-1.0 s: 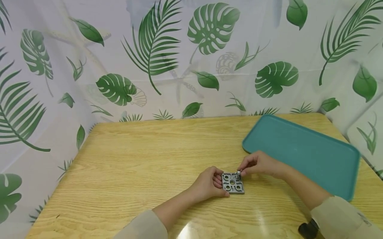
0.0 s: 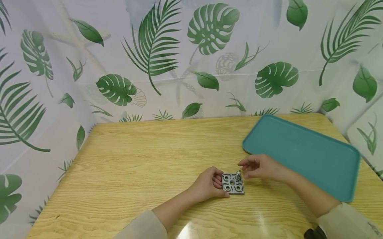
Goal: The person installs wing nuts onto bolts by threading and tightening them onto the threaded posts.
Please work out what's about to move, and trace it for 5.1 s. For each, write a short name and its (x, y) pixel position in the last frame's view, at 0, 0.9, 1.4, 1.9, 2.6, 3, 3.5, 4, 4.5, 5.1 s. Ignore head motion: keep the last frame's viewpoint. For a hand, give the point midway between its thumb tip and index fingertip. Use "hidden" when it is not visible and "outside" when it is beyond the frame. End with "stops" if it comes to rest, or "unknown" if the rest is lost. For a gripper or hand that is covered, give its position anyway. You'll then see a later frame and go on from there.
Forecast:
right hand: (243, 168) (244, 173) (241, 166) (241, 169) (243, 175) (244, 169) (240, 167) (242, 170) (242, 175) (239, 167)

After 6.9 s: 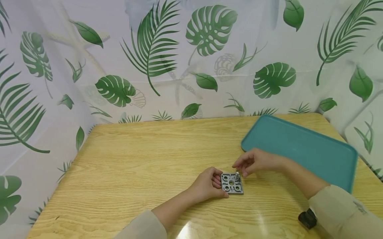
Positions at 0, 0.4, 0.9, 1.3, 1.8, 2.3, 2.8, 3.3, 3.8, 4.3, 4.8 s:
right hand: (240, 167) (240, 168) (241, 170) (243, 173) (242, 167) (240, 168) (242, 173) (245, 174) (238, 167) (242, 171) (244, 173)

